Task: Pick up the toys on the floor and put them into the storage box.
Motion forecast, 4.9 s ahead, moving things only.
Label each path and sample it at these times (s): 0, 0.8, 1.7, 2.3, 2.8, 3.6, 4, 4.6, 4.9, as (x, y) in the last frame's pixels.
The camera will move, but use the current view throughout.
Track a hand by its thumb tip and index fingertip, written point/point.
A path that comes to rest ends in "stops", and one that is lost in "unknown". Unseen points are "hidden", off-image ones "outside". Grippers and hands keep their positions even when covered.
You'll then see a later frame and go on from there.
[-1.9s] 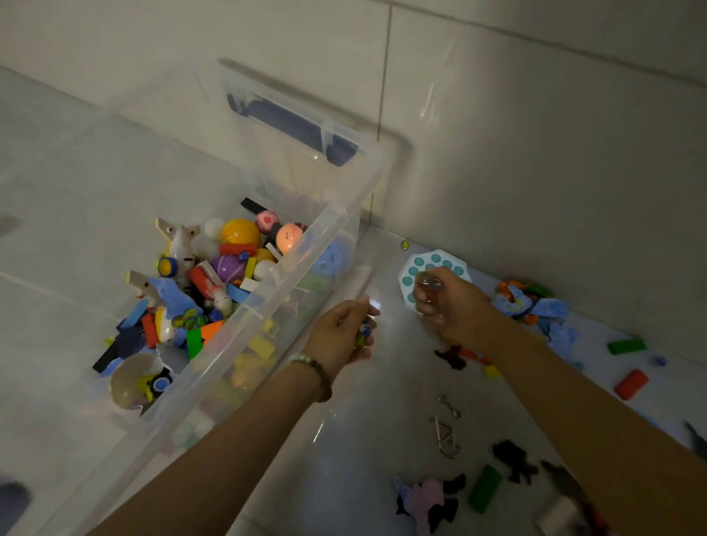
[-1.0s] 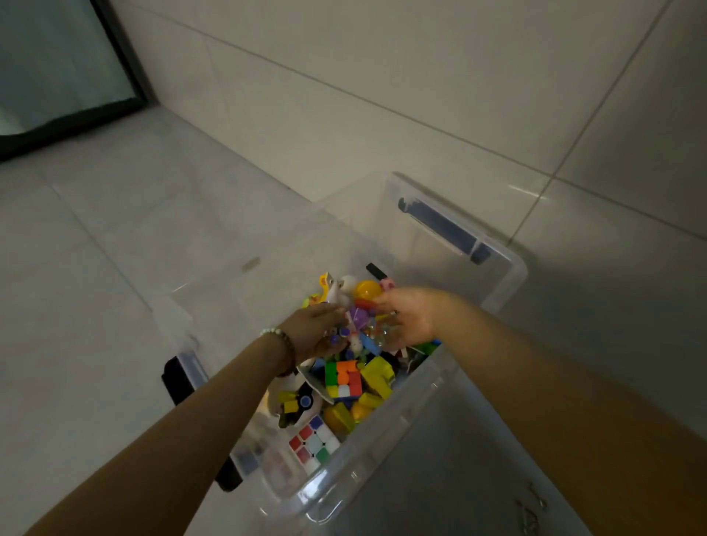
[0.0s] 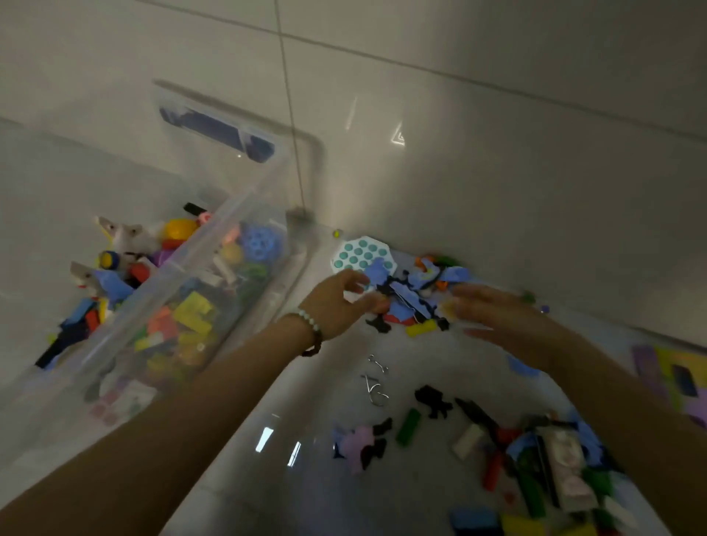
bunch of blue and black puzzle pieces: (404, 301) (412, 299) (414, 301) (413, 303) (418, 265) hidden hidden hidden hidden
bunch of blue pieces with orange toy tiger: (437, 272) (437, 272) (437, 272) (437, 272) (437, 272) (437, 272) (437, 272) (442, 285) (432, 287)
left hand: (379, 292)/(370, 282) (399, 296)/(386, 305) (406, 297)/(402, 299) (406, 293)/(401, 298) (410, 254)/(415, 257) (87, 142)/(101, 159) (323, 119)/(328, 129) (459, 284)/(427, 283) (418, 276)/(401, 269)
right hand: (452, 298)/(447, 289) (431, 299)/(438, 307) (426, 297)/(427, 301) (426, 300)/(424, 300) (441, 261)/(437, 258) (199, 156)/(203, 150) (414, 182)/(409, 176) (459, 277)/(478, 281) (445, 277)/(468, 271)

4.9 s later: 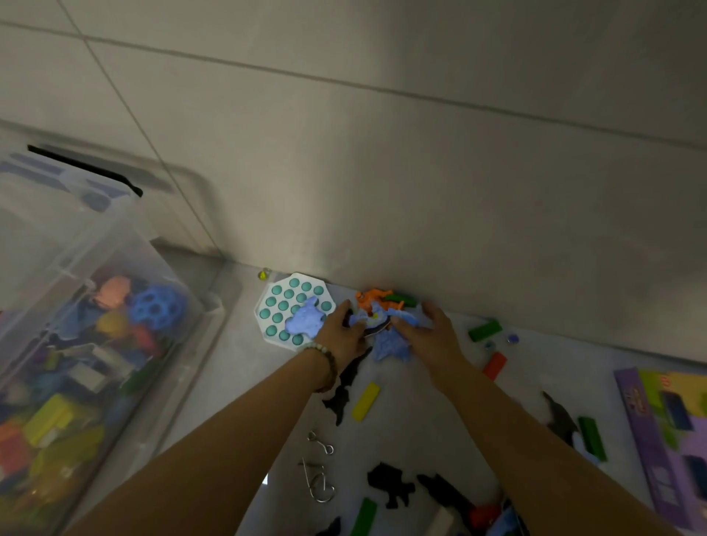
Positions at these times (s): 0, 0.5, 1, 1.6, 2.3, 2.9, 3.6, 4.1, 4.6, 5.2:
bunch of blue pieces with orange toy tiger: (386, 320) (380, 318) (377, 302) outside outside stops
metal wire loop puzzle: (317, 482) (317, 482) (317, 482) (317, 482) (317, 482) (317, 482) (312, 464) (314, 503) outside outside
small metal key-shaped puzzle: (321, 443) (321, 443) (321, 443) (321, 443) (321, 443) (321, 443) (312, 445) (314, 474) (272, 505) (239, 485)
left hand: (361, 319)/(343, 308) (378, 303)/(357, 293) (372, 293)/(353, 274) outside outside (188, 479)/(185, 430) (222, 461)/(245, 458) (240, 482)/(273, 503) (248, 483)/(277, 502) (206, 524)/outside
right hand: (394, 315)/(423, 301) (384, 298)/(384, 303) (385, 284)/(387, 270) outside (178, 216)/(195, 178) (330, 400)/(334, 374) (304, 479)/(314, 448) (315, 480)/(320, 474) (298, 512)/(306, 486) outside/(315, 530)

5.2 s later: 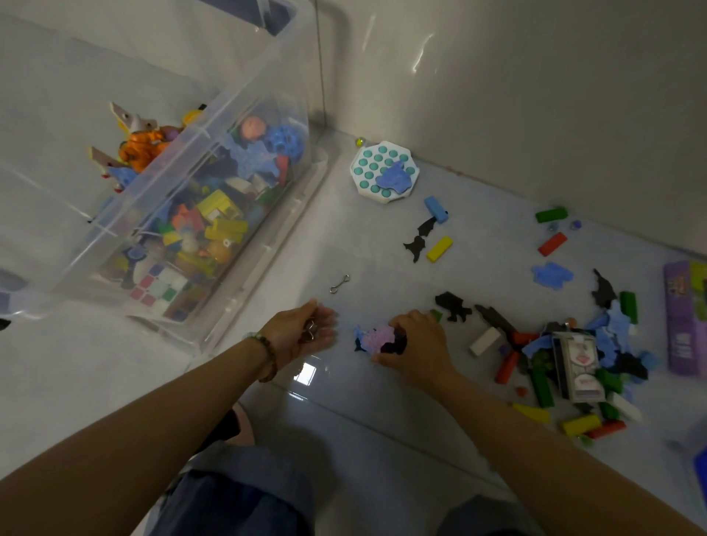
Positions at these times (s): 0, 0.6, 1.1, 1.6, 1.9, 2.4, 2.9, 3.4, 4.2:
small metal key-shaped puzzle: (340, 283) (340, 283) (338, 285) (336, 288) (335, 296) hidden hidden hidden hidden
pink and black puzzle pieces: (379, 340) (330, 318) (301, 316) (293, 316) (332, 312) (372, 314) (365, 316) (367, 319) (363, 325)
black animal puzzle piece: (453, 306) (453, 306) (453, 306) (453, 306) (453, 306) (453, 306) (444, 310) (457, 305) (414, 383)
green wooden block: (435, 315) (435, 315) (435, 315) (435, 315) (435, 315) (435, 315) (435, 315) (435, 315) (434, 333)
left hand: (315, 302)/(333, 317) (319, 295)/(326, 301) (297, 295)/(304, 296) (286, 296)/(296, 301) (325, 279)/(344, 299) (367, 289)/(377, 301) (360, 292)/(370, 302) (363, 295)/(373, 304) (358, 299)/(369, 309)
right hand: (369, 356)/(388, 329) (360, 287)/(362, 283) (344, 285)/(349, 277) (343, 290)/(351, 290) (334, 300)/(335, 298) (428, 331)/(451, 289) (422, 328)/(443, 298) (447, 294)/(453, 288) (415, 345)/(430, 316)

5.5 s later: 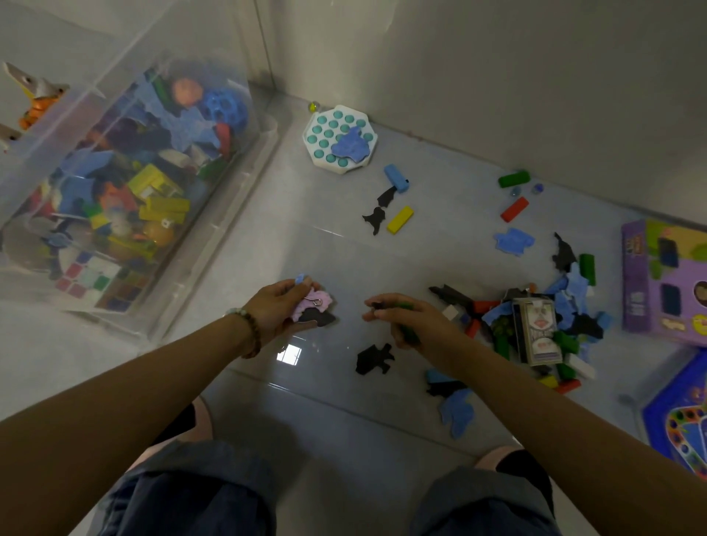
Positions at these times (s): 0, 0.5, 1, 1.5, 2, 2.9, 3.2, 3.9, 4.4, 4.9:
pink and black puzzle pieces: (314, 306) (318, 311) (317, 310) (363, 330) (342, 231) hidden hidden hidden hidden hidden
black animal puzzle piece: (374, 358) (374, 359) (394, 322) (393, 308) (371, 186) hidden hidden hidden hidden hidden
green wooden block: (407, 328) (402, 345) (424, 322) (435, 308) (418, 195) hidden hidden hidden hidden hidden
blue block with black puzzle piece: (442, 381) (442, 381) (442, 381) (442, 381) (442, 381) (442, 381) (442, 381) (456, 382) (447, 367) (440, 347)
left hand: (307, 280)/(319, 290) (314, 284)/(327, 294) (313, 283)/(326, 293) (369, 307)/(372, 305) (346, 191)/(355, 194) outside (338, 86)/(341, 83) (447, 400)/(444, 361) (439, 374)/(433, 342) (436, 341)/(446, 335)
right hand: (376, 312)/(366, 307) (374, 369)/(381, 346) (390, 329)/(407, 320) (398, 312)/(410, 313) (374, 197)/(377, 207) outside (465, 213)/(472, 169) (511, 387)/(523, 367) (466, 416)/(481, 395) (464, 404)/(478, 403)

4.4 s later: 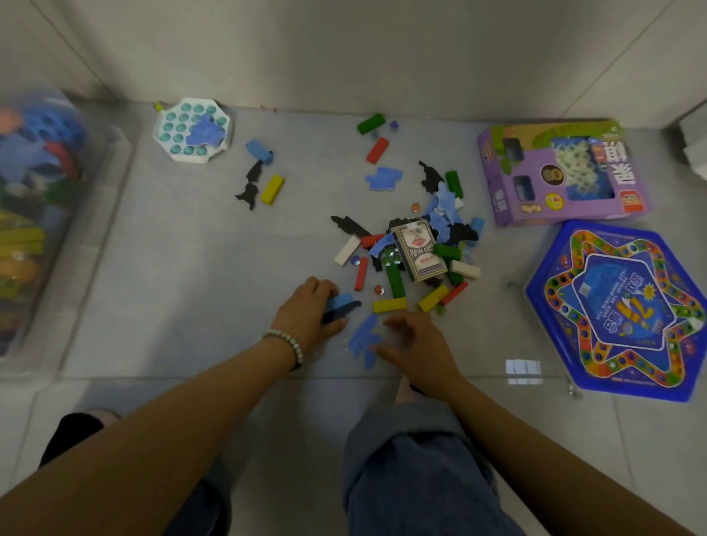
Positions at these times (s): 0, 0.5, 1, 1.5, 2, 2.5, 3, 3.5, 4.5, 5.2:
blue block with black puzzle piece: (339, 305) (316, 286) hidden hidden hidden hidden hidden hidden hidden hidden
blue animal puzzle piece: (365, 339) (367, 333) (362, 293) (367, 300) (384, 301) (397, 316) (403, 323) (422, 322) (422, 306) (391, 290)
yellow and red wooden blocks: (442, 296) (442, 296) (442, 296) (452, 289) (367, 298) (381, 312) (386, 319) (404, 317) (410, 298) (379, 283)
left hand: (346, 317)/(335, 291) (326, 286)/(337, 279) (353, 267)/(378, 270) (357, 276)/(382, 273) (369, 266)/(394, 282) (389, 287)/(407, 300) (394, 292)/(411, 307) (414, 290)/(433, 307) (414, 273)/(428, 284) (383, 261)/(396, 267)
right hand: (373, 344)/(385, 322) (370, 335)/(380, 329) (441, 282)/(470, 281) (436, 289)/(459, 279) (500, 324)/(501, 321) (525, 407)/(511, 398) (492, 434)/(502, 431) (587, 378)/(576, 383) (506, 356)/(506, 354) (481, 288)/(476, 304)

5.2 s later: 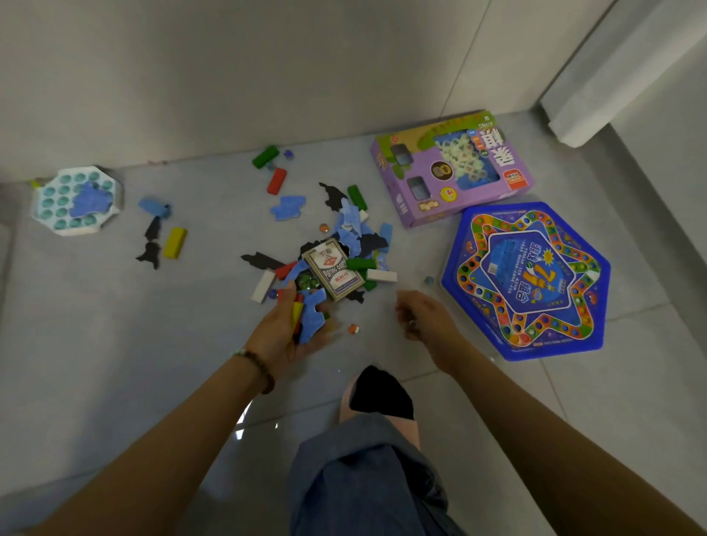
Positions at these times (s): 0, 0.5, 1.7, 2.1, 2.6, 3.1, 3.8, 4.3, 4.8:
blue animal puzzle piece: (312, 315) (305, 315) (312, 315) (300, 311) (38, 230) outside hidden hidden hidden
yellow and red wooden blocks: (297, 312) (291, 312) (298, 313) (286, 311) (13, 233) outside hidden hidden hidden
white wooden block: (381, 275) (381, 275) (380, 276) (381, 277) (64, 212) hidden hidden hidden hidden
left hand: (295, 289)/(315, 291) (289, 290)/(302, 286) (297, 291)/(321, 289) (285, 288)/(303, 279) outside/(46, 198) outside outside (215, 283)/(211, 285) (272, 286)/(261, 277)
right hand: (396, 292)/(394, 308) (361, 297)/(364, 316) (392, 259)/(385, 278) (376, 276)/(389, 274) (4, 194)/(29, 225) outside (62, 161)/(81, 174) (325, 249)/(335, 232) (335, 272)/(357, 249)

